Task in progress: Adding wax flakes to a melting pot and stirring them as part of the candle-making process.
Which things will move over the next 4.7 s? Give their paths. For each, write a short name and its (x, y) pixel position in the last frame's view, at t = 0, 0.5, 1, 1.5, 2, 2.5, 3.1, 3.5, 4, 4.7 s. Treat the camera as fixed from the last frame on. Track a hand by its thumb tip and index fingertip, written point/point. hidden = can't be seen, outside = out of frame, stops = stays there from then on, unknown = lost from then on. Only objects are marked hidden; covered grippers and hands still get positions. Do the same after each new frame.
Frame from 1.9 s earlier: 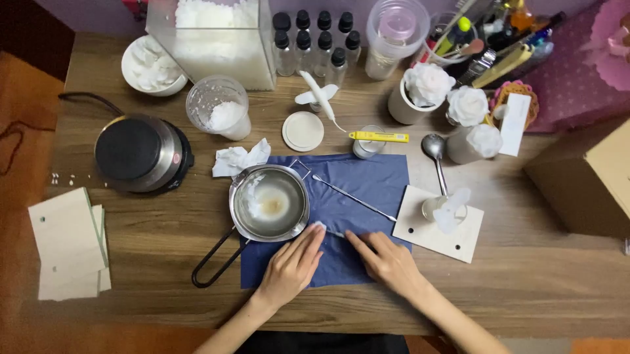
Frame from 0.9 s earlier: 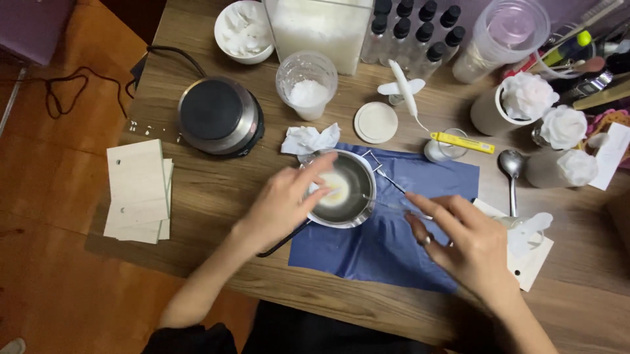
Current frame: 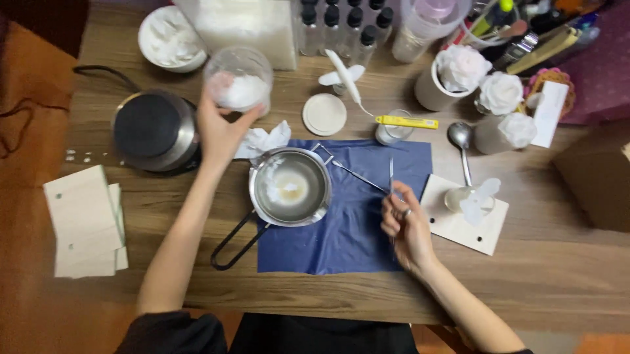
clear plastic cup of wax flakes: (239, 84) (232, 161) (251, 171) (245, 172) (247, 174) (248, 174) (253, 170) (259, 176) (255, 173) (251, 173)
thin metal spatula tool: (393, 192) (420, 164) (414, 142) (332, 77) (328, 58) (446, 66) (352, 220) (345, 189) (360, 164) (333, 182)
left hand: (264, 108)/(229, 78) (252, 173)/(203, 143) (265, 185)/(229, 156) (259, 188)/(222, 156) (265, 185)/(222, 157) (266, 185)/(224, 158) (260, 193)/(242, 162) (266, 188)/(241, 162) (262, 189)/(241, 159) (257, 188)/(234, 159)
right hand: (393, 197)/(390, 186) (473, 191)/(417, 139) (400, 161)/(395, 157) (320, 91)/(329, 86) (326, 75)/(328, 75) (422, 7)/(407, 42) (330, 215)/(315, 215) (308, 192)/(308, 189) (339, 183)/(334, 190) (381, 188)/(390, 184)

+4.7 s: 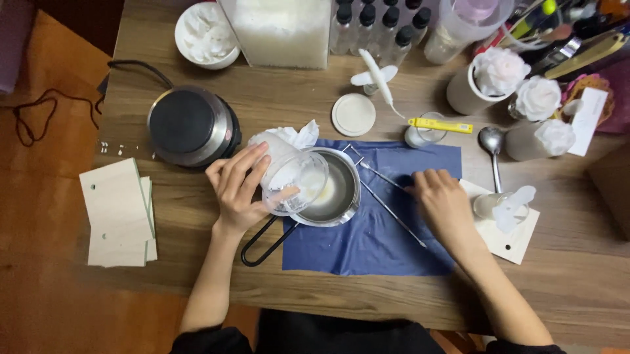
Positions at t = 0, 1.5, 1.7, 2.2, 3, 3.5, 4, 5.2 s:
long metal stirring spoon with flat tip: (399, 186) (325, 182) (312, 172) (315, 182) (328, 196) (327, 198) (325, 177) (329, 173)
left hand: (292, 188)/(271, 159) (294, 184)/(267, 162) (302, 189)/(273, 164) (299, 189)/(273, 159) (281, 182)/(300, 174) (283, 180)/(304, 177) (283, 180)/(306, 177) (276, 177)/(306, 178)
right hand: (409, 190)/(418, 186) (356, 199)/(339, 185) (338, 188)/(322, 176) (338, 195)/(318, 182) (348, 209)/(331, 195) (346, 208)/(332, 197) (349, 192)/(331, 175) (349, 186)/(331, 176)

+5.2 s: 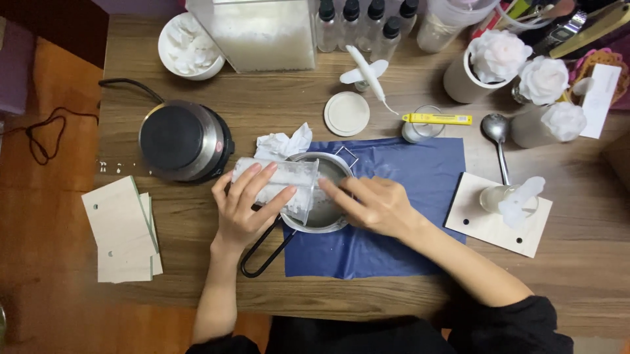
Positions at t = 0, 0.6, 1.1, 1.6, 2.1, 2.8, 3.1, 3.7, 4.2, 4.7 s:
clear plastic cup of wax flakes: (279, 186) (277, 187) (278, 189) (275, 186) (270, 184) (268, 183) (273, 186) (274, 186) (270, 185) (266, 188)
long metal stirring spoon with flat tip: (322, 182) (314, 205) (317, 206) (334, 192) (335, 185) (341, 195) (327, 173) (332, 189) (349, 200) (332, 192)
left hand: (270, 187)/(299, 188) (274, 189)/(294, 189) (276, 190)/(296, 192) (271, 188)/(290, 188) (267, 186)/(282, 186) (265, 185)/(284, 186) (272, 187)/(293, 191) (272, 187)/(292, 191) (265, 189)/(287, 189) (266, 193)/(278, 193)
right hand: (343, 194)/(325, 184) (327, 214)/(314, 205) (333, 211)/(320, 206) (359, 207)/(340, 192) (357, 199)/(337, 185) (358, 206)/(342, 195) (355, 184)/(330, 171) (358, 205)/(339, 188) (365, 208)/(347, 196) (350, 201)/(337, 192)

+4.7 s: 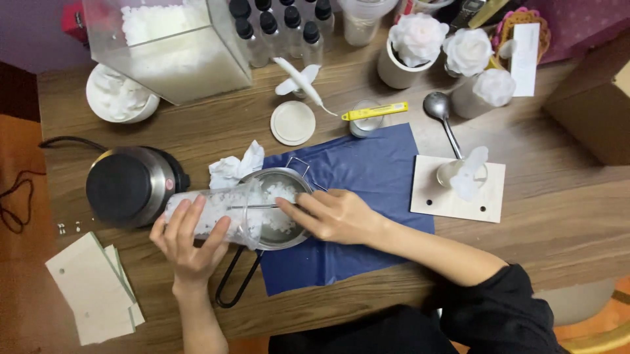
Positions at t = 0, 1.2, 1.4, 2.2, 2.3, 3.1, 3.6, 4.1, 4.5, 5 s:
long metal stirring spoon with flat tip: (279, 206) (268, 195) (272, 208) (298, 200) (290, 194) (300, 205) (278, 215) (277, 204) (316, 210) (314, 207)
left hand: (222, 218)/(230, 217) (226, 218)/(242, 215) (220, 218)/(238, 217) (222, 222)/(237, 220) (229, 221)/(241, 220) (217, 213)/(231, 211) (230, 215)/(242, 214) (227, 215)/(240, 214) (221, 207)/(222, 206) (234, 218)/(197, 195)
right hand: (297, 211)/(285, 204) (284, 204)/(274, 195) (285, 217)/(277, 209) (311, 210)/(299, 196) (304, 199)/(290, 191) (319, 214)/(315, 206) (287, 223)/(283, 214) (293, 211)/(286, 202) (329, 215)/(325, 206) (328, 211)/(318, 201)

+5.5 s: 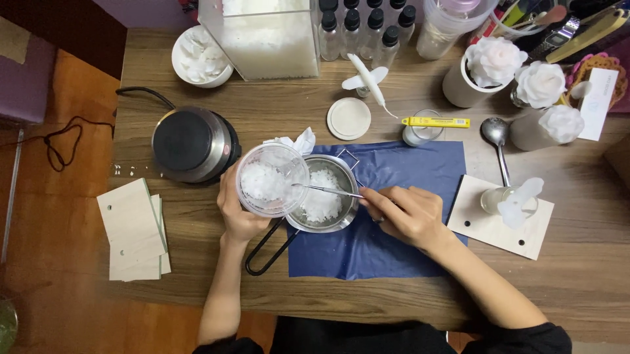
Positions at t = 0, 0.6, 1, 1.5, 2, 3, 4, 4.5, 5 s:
clear plastic cup of wax flakes: (271, 180) (243, 179) (239, 123) (268, 84) stops
steel melting pot with black handle: (321, 194) (321, 194) (321, 194) (321, 194) (321, 194) (155, 169) (160, 143) (145, 148) (145, 148)
long metal stirring spoon with flat tip: (352, 195) (356, 188) (364, 190) (366, 195) (394, 194) (238, 149) (97, 71) (170, 94) (177, 83)
left hand: (281, 199)/(241, 162) (270, 197)/(223, 158) (265, 144)/(219, 112) (291, 106)/(250, 80) (272, 216)/(267, 212) (159, 231)/(184, 224) (161, 195)/(172, 203) (211, 196)/(118, 174) (229, 187)/(131, 184)
right hand: (372, 198)/(362, 191) (374, 191)/(368, 191) (390, 189)/(379, 193) (388, 197)/(384, 201) (409, 200)/(403, 196) (254, 161)/(252, 152) (238, 82)/(100, 79) (147, 112)/(159, 116) (153, 93)/(163, 104)

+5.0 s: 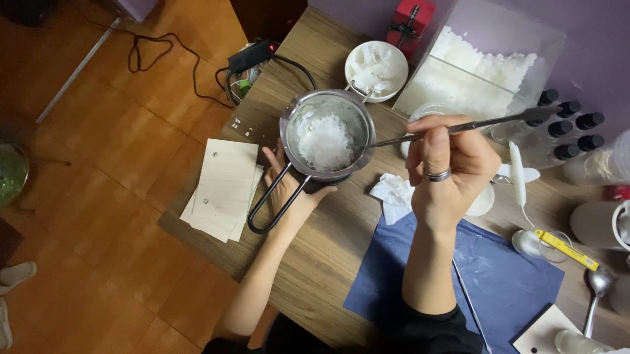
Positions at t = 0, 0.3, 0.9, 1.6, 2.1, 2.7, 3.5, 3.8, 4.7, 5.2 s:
long metal stirring spoon with flat tip: (458, 128) (451, 124) (408, 121) (400, 129) (390, 125) (372, 118) (350, 125) (350, 123) (342, 126) (344, 131)
left hand: (334, 192)/(263, 148) (335, 196)/(268, 149) (332, 196)/(259, 154) (342, 199)/(275, 153) (337, 196)/(265, 152) (338, 206)/(261, 152) (327, 184)/(271, 132) (323, 178)/(274, 132) (315, 178)/(274, 133) (314, 177)/(272, 132)
right hand: (436, 127)/(409, 129) (424, 125)/(400, 122) (391, 119)/(374, 115) (385, 126)/(376, 119) (376, 119)/(376, 123) (366, 114)/(357, 119) (341, 124)/(349, 128) (343, 121)/(348, 128) (337, 126)/(342, 131) (337, 129)/(342, 134)

